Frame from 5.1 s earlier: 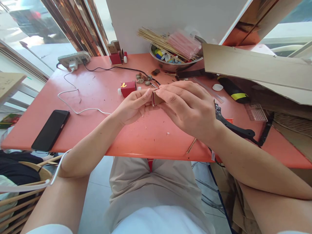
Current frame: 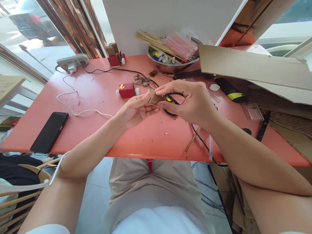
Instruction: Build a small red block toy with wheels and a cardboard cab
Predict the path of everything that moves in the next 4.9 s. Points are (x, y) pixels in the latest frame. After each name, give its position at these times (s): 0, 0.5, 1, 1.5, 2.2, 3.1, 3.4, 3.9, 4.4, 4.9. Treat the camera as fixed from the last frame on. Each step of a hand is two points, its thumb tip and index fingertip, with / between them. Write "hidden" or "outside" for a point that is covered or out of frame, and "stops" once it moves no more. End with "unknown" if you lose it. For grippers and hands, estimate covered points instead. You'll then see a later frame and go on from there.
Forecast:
left hand: (152, 91)/(156, 95) (153, 88)/(157, 94) (155, 91)/(156, 96) (151, 92)/(157, 95) (156, 93)/(157, 97) (152, 89)/(155, 92) (149, 88)/(157, 87) (150, 86)/(157, 88) (150, 87)/(157, 91) (151, 87)/(157, 91)
right hand: (157, 102)/(154, 97) (158, 102)/(150, 98) (159, 102)/(149, 98) (160, 100)/(151, 100) (159, 101)/(150, 103) (155, 101)/(153, 102) (157, 98)/(155, 101) (157, 99)/(154, 104) stops

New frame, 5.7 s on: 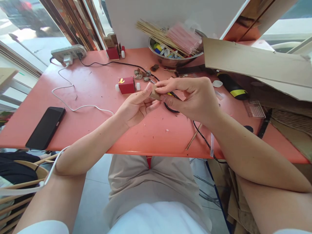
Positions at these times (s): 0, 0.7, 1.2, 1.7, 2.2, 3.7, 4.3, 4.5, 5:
folded red and brown cardboard piece: (155, 95) (157, 86) (159, 95) stops
left hand: (151, 81)/(159, 84) (165, 97)/(156, 81) (165, 97)/(163, 84) (167, 96)/(166, 89) (165, 91)/(155, 101) (166, 92)/(163, 101) (167, 94)/(162, 104) (168, 94)/(162, 103) (163, 93)/(158, 103)
right hand: (156, 98)/(155, 98) (159, 96)/(158, 101) (156, 101)/(154, 92) (156, 103)/(153, 94) (157, 100)/(151, 92) (162, 97)/(150, 93) (158, 102)/(151, 94) (152, 102)/(146, 93) (157, 100)/(151, 95)

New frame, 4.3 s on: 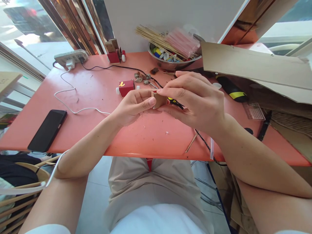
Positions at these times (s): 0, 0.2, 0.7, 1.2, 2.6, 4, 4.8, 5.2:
folded red and brown cardboard piece: (160, 99) (160, 100) (160, 99) (158, 98) (153, 93) (158, 97) (161, 104) (160, 102)
left hand: (165, 98)/(161, 107) (166, 98)/(161, 106) (162, 97)/(157, 106) (158, 88)/(159, 97) (151, 87)/(157, 93) (161, 93)/(162, 99) (173, 105)/(166, 112) (170, 106)/(169, 106)
right hand: (158, 105)/(150, 98) (151, 105)/(146, 97) (156, 103)/(150, 98) (156, 103)/(150, 95) (154, 100)/(150, 99) (158, 95)/(155, 96) (161, 104)/(163, 105) (160, 101)/(164, 102)

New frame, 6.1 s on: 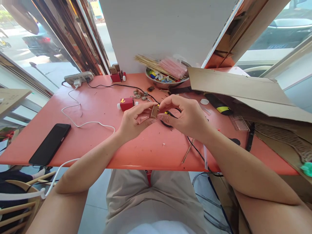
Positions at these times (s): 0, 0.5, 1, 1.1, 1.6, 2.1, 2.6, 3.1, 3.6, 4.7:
folded red and brown cardboard piece: (156, 111) (156, 114) (156, 118) (156, 120) (157, 123) (156, 125) (155, 125) (155, 126) (156, 124) (150, 109)
left hand: (161, 120)/(158, 108) (160, 124)/(161, 112) (162, 126)/(164, 118) (164, 131)/(164, 120) (161, 131)/(161, 127) (159, 133)/(162, 128) (159, 133)/(162, 130) (161, 135)/(158, 133) (158, 133)/(165, 126) (151, 113)/(157, 106)
right hand: (153, 114)/(158, 114) (158, 114)/(156, 114) (158, 118)/(157, 119) (157, 118)/(158, 121) (154, 122)/(160, 124) (155, 124)/(161, 125) (151, 123)/(157, 125) (151, 126)/(155, 125) (151, 127)/(156, 123) (224, 137)/(217, 135)

